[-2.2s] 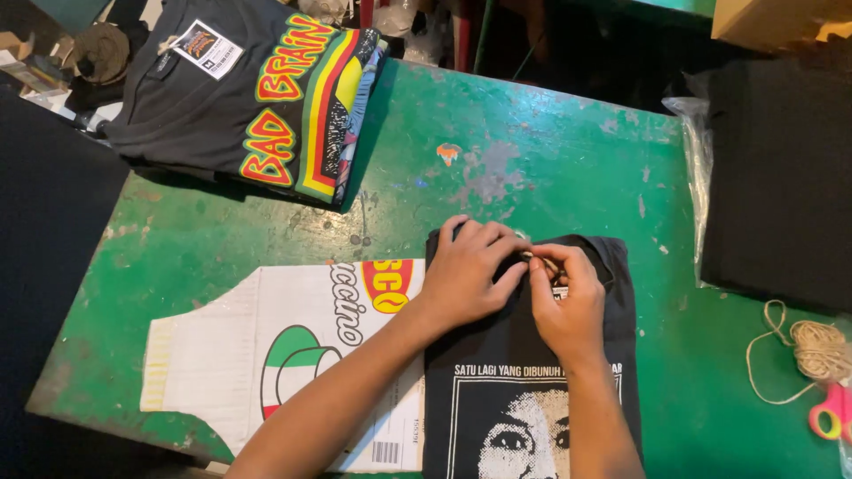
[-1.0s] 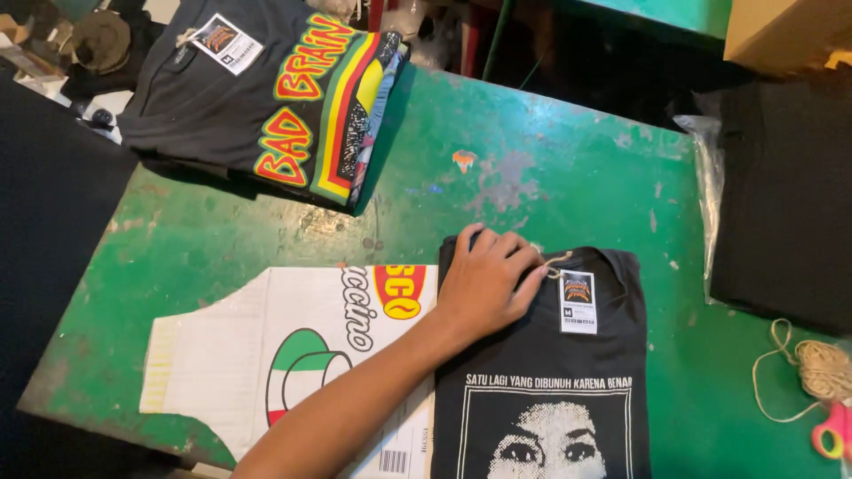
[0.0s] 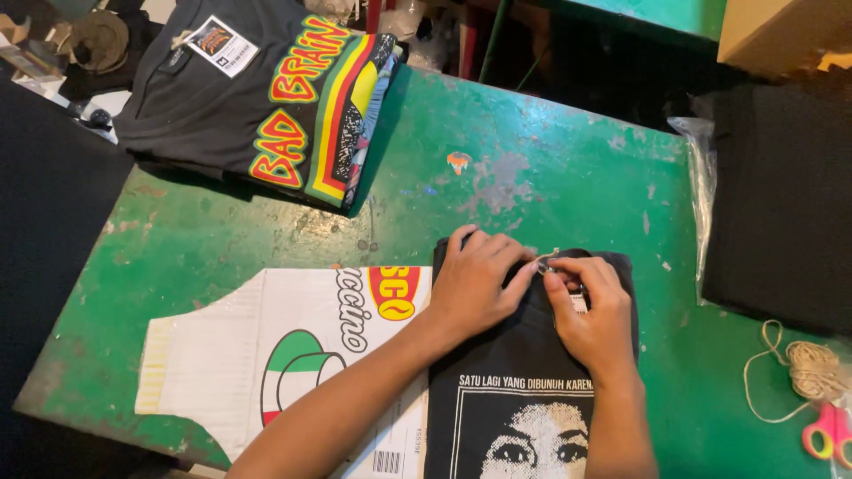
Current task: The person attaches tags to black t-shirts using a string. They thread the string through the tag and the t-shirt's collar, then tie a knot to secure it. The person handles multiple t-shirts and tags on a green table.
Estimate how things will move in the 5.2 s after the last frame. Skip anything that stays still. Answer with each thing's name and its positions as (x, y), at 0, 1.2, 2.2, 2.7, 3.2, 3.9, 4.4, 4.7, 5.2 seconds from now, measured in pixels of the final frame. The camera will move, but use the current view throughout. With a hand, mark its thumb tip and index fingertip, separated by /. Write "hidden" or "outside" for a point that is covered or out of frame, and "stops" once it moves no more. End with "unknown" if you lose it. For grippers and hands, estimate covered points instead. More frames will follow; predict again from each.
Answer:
white printed hang tag: (575, 295) (573, 299) (558, 312) (557, 315) (560, 314) (562, 316) (563, 324) stops
right hand: (550, 275)/(549, 269) (547, 299)/(554, 268) (552, 270)/(552, 275) (552, 272)/(547, 288) (564, 268)/(556, 288) (564, 278)/(566, 294) (546, 271)/(546, 281) (547, 276)/(544, 289) (547, 283)/(543, 276)

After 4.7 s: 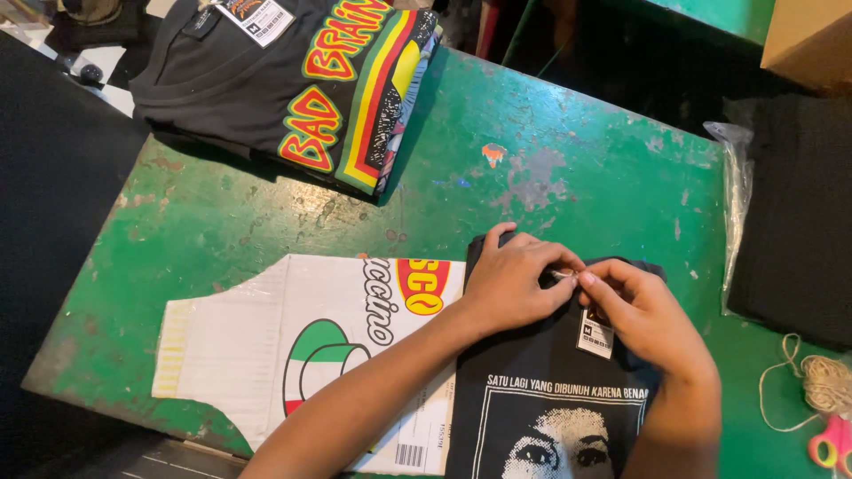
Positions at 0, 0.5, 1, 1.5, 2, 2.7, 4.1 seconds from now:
right hand: (582, 280)/(578, 292) (578, 286)/(574, 279) (572, 283)/(570, 271) (573, 281)/(569, 278) stops

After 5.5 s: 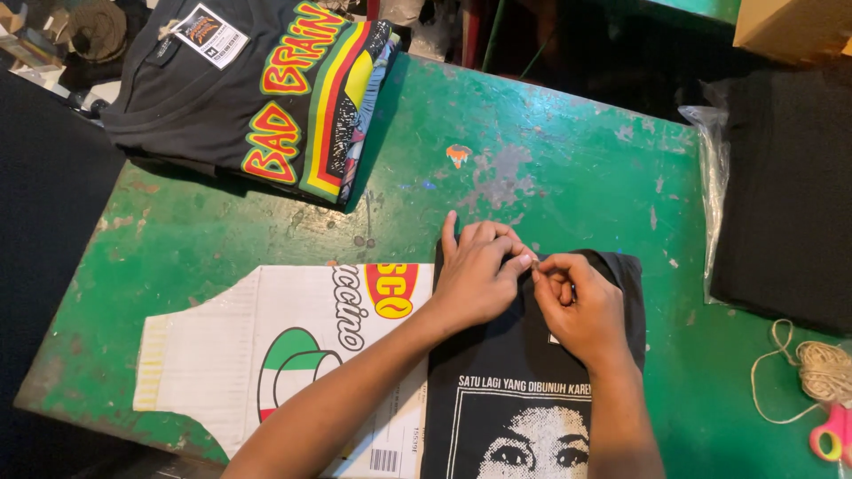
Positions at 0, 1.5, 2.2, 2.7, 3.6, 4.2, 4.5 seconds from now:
white printed hang tag: (556, 331) (555, 327) (561, 322) (561, 322) (566, 318) stops
left hand: (530, 260)/(527, 263) (527, 265)/(538, 241) (535, 271)/(544, 254) (537, 272)/(544, 258) (532, 269)/(538, 254) (525, 273)/(529, 261) (522, 276)/(525, 264)
right hand: (537, 277)/(545, 269) (537, 275)/(538, 269) (547, 275)/(548, 269) (556, 271)/(551, 278) (559, 263)/(560, 260) (570, 260)/(573, 260) (571, 258)/(574, 259)

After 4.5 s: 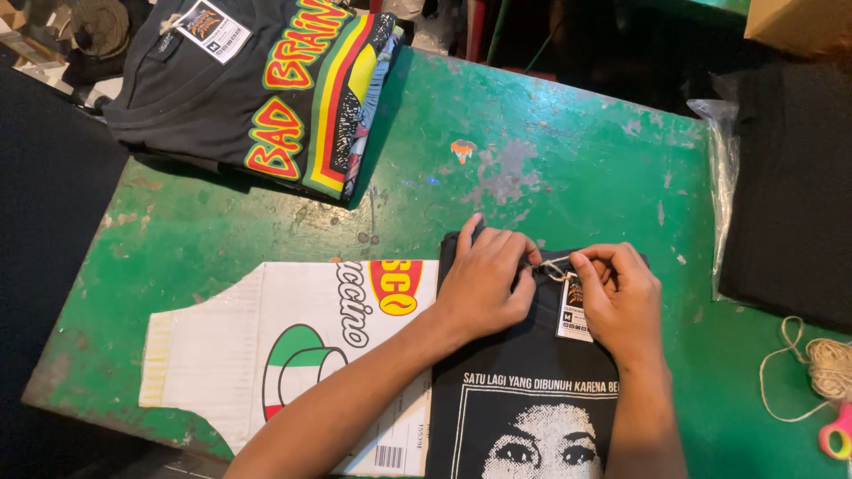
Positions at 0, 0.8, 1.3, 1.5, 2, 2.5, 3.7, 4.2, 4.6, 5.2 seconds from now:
white printed hang tag: (574, 309) (573, 308) (585, 290) (591, 291) (595, 292) (573, 310) (573, 304) (551, 333) (551, 329) (574, 323)
short piece of twine: (551, 265) (551, 267) (549, 266) (554, 266) (559, 263) (558, 265) (554, 260) (547, 291) (556, 275) (540, 284)
left hand: (527, 273)/(531, 261) (546, 275)/(545, 255) (541, 269)/(534, 256) (544, 273)/(539, 254) (542, 273)/(537, 258) (547, 272)/(545, 250) (526, 263)/(540, 252) (520, 271)/(532, 282) (542, 275)/(529, 271) (531, 288)/(530, 274)
right hand: (578, 254)/(581, 256) (567, 264)/(579, 253) (555, 284)/(570, 253) (566, 285)/(569, 260) (570, 291)/(592, 242) (581, 279)/(582, 260) (604, 265)/(590, 257) (584, 277)/(570, 269) (561, 304)/(556, 265) (581, 293)/(578, 272)

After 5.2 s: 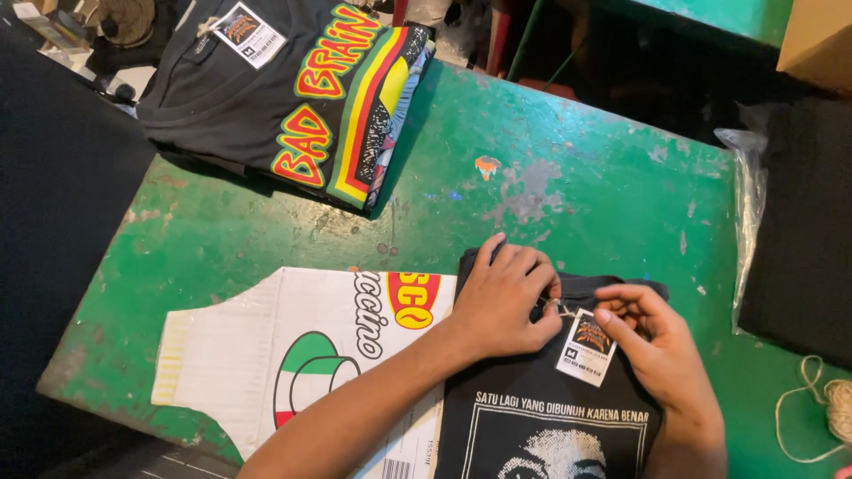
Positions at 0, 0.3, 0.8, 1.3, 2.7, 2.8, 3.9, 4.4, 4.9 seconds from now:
white printed hang tag: (587, 346) (593, 345) (594, 353) (590, 355) (598, 379) stops
left hand: (551, 311)/(550, 297) (560, 310)/(551, 294) (558, 320)/(549, 295) (555, 324)/(547, 295) (540, 258)/(543, 261) (537, 255)/(542, 258) (663, 292)/(648, 268) (650, 275)/(642, 269) (657, 356)/(678, 325)
right hand: (599, 318)/(597, 296) (601, 314)/(600, 294) (591, 321)/(585, 304) (586, 326)/(577, 311) (765, 309)/(739, 306) (763, 303)/(733, 298) (677, 309)/(703, 277) (661, 351)/(691, 302) (667, 406)/(681, 390)

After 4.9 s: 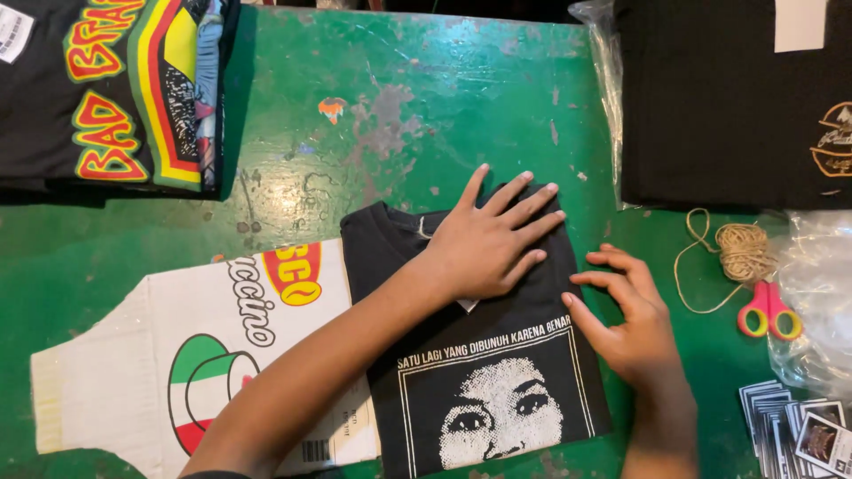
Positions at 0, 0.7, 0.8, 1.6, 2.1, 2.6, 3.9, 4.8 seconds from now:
left hand: (543, 252)/(559, 215) (532, 258)/(560, 210) (533, 255)/(560, 208) (522, 205)/(548, 190) (517, 190)/(539, 179) (293, 187)/(325, 167) (344, 304)/(376, 285) (364, 338)/(364, 268)
right hand: (568, 298)/(577, 278) (652, 264)/(686, 225) (653, 260)/(686, 230) (643, 269)/(636, 260) (578, 343)/(581, 338) (485, 270)/(483, 285) (381, 351)/(381, 345) (312, 378)/(317, 334)

